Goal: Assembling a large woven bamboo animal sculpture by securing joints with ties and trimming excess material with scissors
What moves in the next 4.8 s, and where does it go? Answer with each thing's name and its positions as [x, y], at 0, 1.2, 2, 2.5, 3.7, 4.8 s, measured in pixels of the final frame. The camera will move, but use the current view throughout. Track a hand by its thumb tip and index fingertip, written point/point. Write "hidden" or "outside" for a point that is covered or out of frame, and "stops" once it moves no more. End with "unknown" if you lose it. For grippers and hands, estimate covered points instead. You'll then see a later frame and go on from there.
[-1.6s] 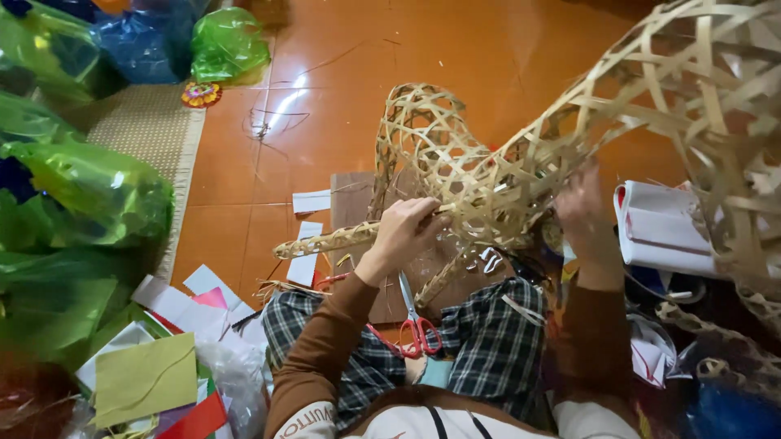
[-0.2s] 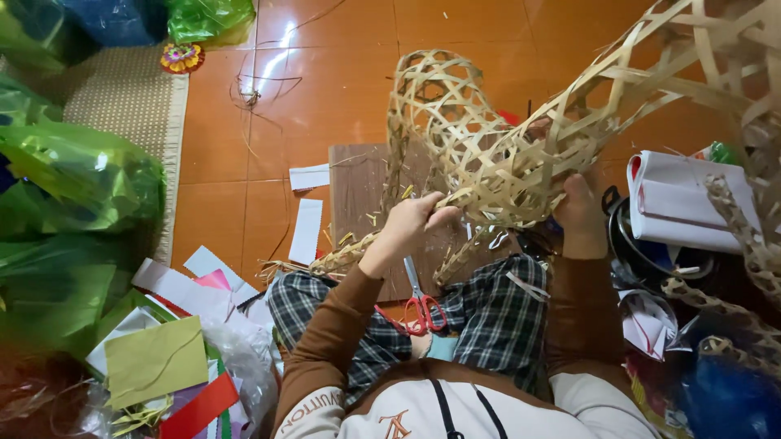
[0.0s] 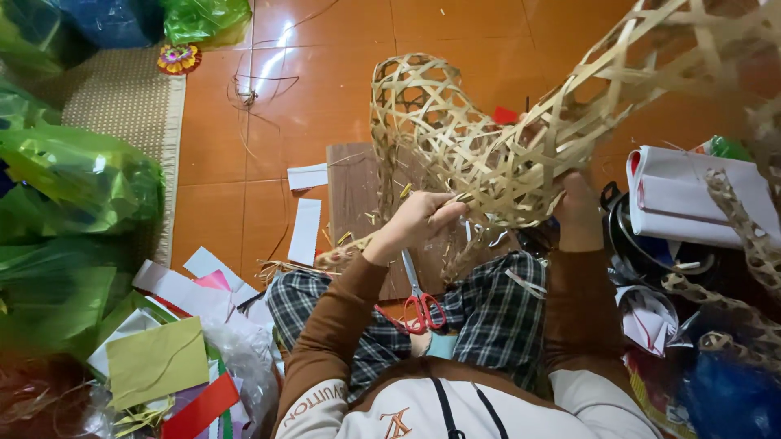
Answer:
woven bamboo animal frame: [519, 165] [478, 118] [440, 118] [459, 127] [428, 142] [303, 123]
red plastic tie string: [388, 316] [388, 316] [388, 316] [388, 316] [388, 316] [447, 243]
left hand: [463, 207]/[452, 221] [393, 148]/[399, 176] [400, 157]/[404, 182] [400, 152]/[404, 177] [378, 127]/[396, 153] [329, 213]/[328, 205]
right hand: [555, 175]/[546, 175] [523, 145]/[502, 130] [439, 1]/[458, 19] [478, 213]/[482, 176] [456, 175]/[469, 156] [432, 209]/[439, 209]

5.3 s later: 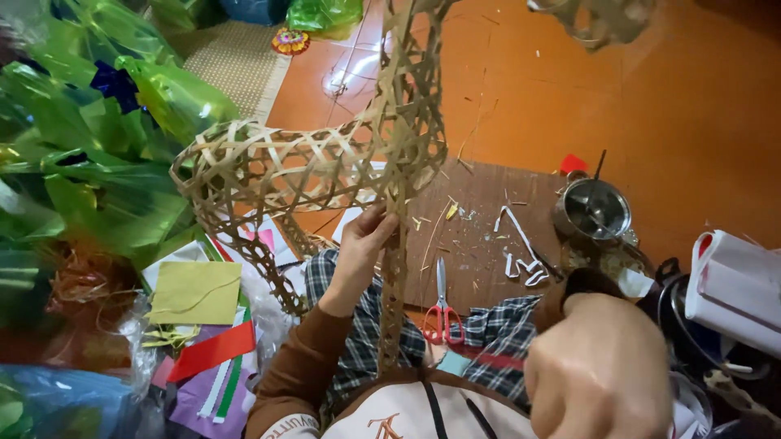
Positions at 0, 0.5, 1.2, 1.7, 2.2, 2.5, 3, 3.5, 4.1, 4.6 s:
woven bamboo animal frame: [397, 128] [391, 132] [390, 122] [388, 108] [391, 108] [392, 108] [398, 108] [371, 113] stops
red plastic tie string: [498, 360] [474, 285] [403, 193] [450, 265] [442, 270] [452, 282] [442, 262] [409, 189] [416, 237] [389, 230]
left hand: [392, 220]/[399, 206] [377, 213]/[386, 200] [378, 208]/[387, 195] [375, 205]/[385, 185] [379, 201]/[387, 191] [382, 200]/[387, 188] [384, 198]/[389, 190] [359, 200]/[363, 204] [384, 196]/[392, 195] [388, 195]/[386, 196]
right hand: outside/[622, 421] [508, 292]/[511, 287] [400, 202]/[395, 203] [401, 205]/[393, 194] [403, 201]/[396, 192] [407, 199]/[399, 190] [411, 198]/[402, 193] [408, 193]/[411, 190] [382, 227]/[381, 223] [392, 189]/[386, 186]

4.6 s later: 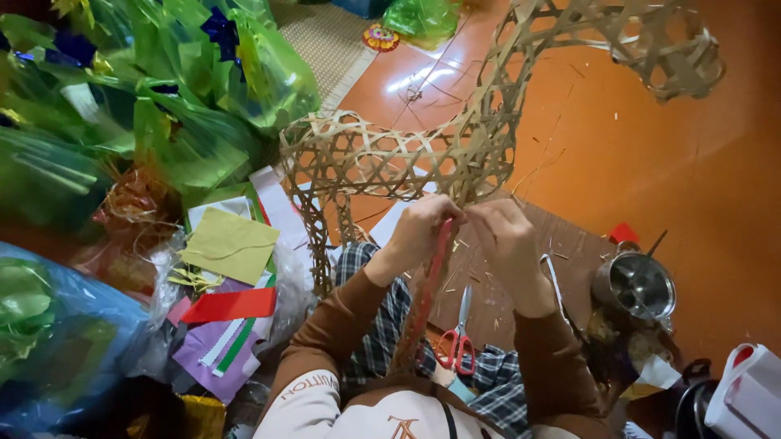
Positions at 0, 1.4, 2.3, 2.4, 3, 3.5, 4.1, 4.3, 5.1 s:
woven bamboo animal frame: [478, 134] [483, 150] [500, 164] [500, 162] [504, 165] [508, 171] [509, 175] [522, 180] [556, 149]
red plastic tie string: [439, 250] [429, 256] [484, 253] [518, 266] [546, 307] [570, 349] [585, 378] [593, 403] [511, 273]
left hand: [460, 219]/[459, 219] [465, 218]/[456, 227] [470, 235]/[474, 230] [468, 234]/[471, 233] [467, 228]/[481, 192] [474, 232]/[474, 227] [467, 255]/[463, 246] [469, 299]/[473, 260] [494, 257]/[504, 232]
right hand: [471, 215]/[465, 210] [495, 216]/[492, 228] [486, 244]/[473, 242] [510, 236]/[487, 214] [474, 230]/[471, 221] [486, 228]/[480, 223] [508, 219]/[511, 235] [506, 245]/[499, 244] [428, 349]/[445, 323]

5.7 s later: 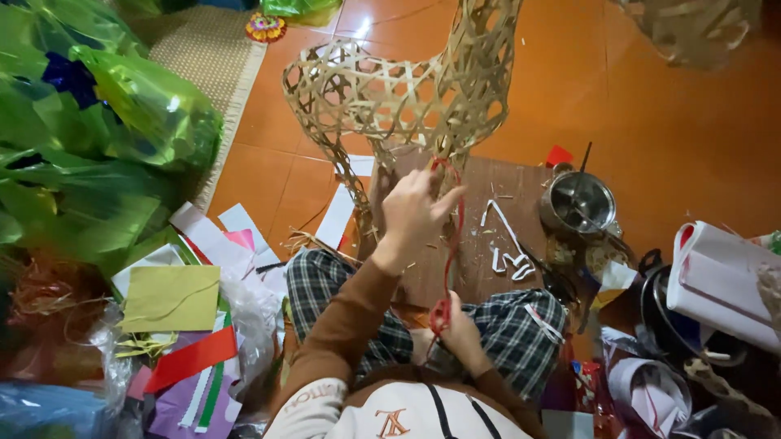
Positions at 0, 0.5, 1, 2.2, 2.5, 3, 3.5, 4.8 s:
woven bamboo animal frame: [464, 88] [472, 113] [477, 130] [503, 135] [497, 135] [501, 129] [498, 133] [488, 131]
red-handled scissors: [441, 315] [485, 295] [475, 268] [511, 261] [499, 228] [503, 213] [497, 224] [488, 264]
red plastic tie string: [459, 219] [432, 203] [432, 216] [452, 219] [452, 220] [459, 215] [456, 217] [445, 237]
left hand: [462, 188]/[436, 187] [423, 211]/[427, 215] [420, 222]/[427, 235] [450, 240]/[450, 236] [450, 238]/[449, 239] [458, 239]/[456, 243] [456, 238]/[456, 241] [461, 185]/[455, 163]
right hand: [441, 323]/[451, 293] [468, 308]/[472, 297] [470, 298]/[466, 261] [502, 268]/[495, 252] [492, 237]/[489, 222] [508, 214]/[514, 205] [486, 225]/[490, 221] [427, 244]/[452, 216]

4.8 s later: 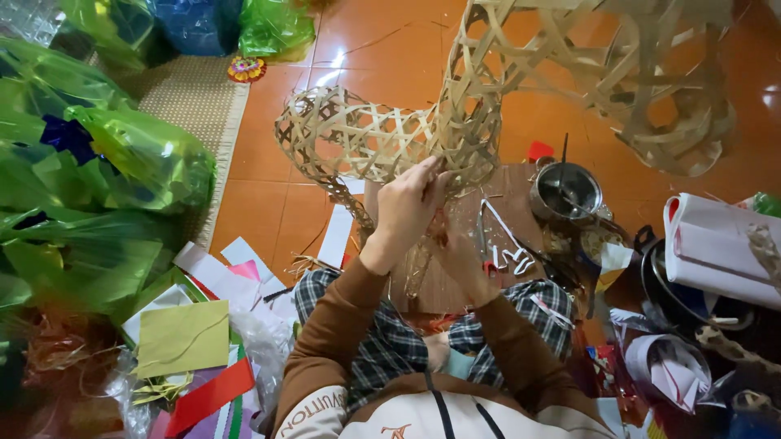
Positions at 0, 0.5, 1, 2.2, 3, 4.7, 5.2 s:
woven bamboo animal frame: [466, 122] [464, 125] [456, 123] [449, 119] [452, 118] hidden hidden
red plastic tie string: [439, 232] [454, 224] [472, 214] [469, 131] [448, 115] [539, 231] [542, 237]
left hand: [447, 176]/[439, 157] [461, 176]/[442, 160] [462, 171]/[444, 176] [462, 159]/[458, 172] [460, 158]/[461, 175] unknown
right hand: [423, 240]/[443, 210] [440, 248]/[446, 234] [493, 207]/[465, 209] [487, 121]/[496, 112] [492, 119]/[491, 109] [544, 233]/[544, 237] [532, 236]/[539, 231]

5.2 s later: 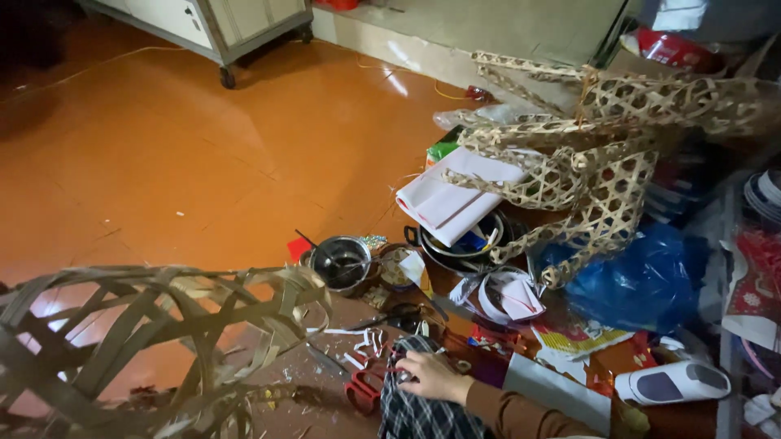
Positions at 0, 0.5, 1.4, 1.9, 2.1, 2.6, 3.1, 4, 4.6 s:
red plastic tie string: [404, 373] [409, 341] outside outside outside outside outside outside outside
right hand: [398, 382]/[398, 371] [406, 356]/[407, 343] outside outside outside outside outside outside outside/[273, 416]

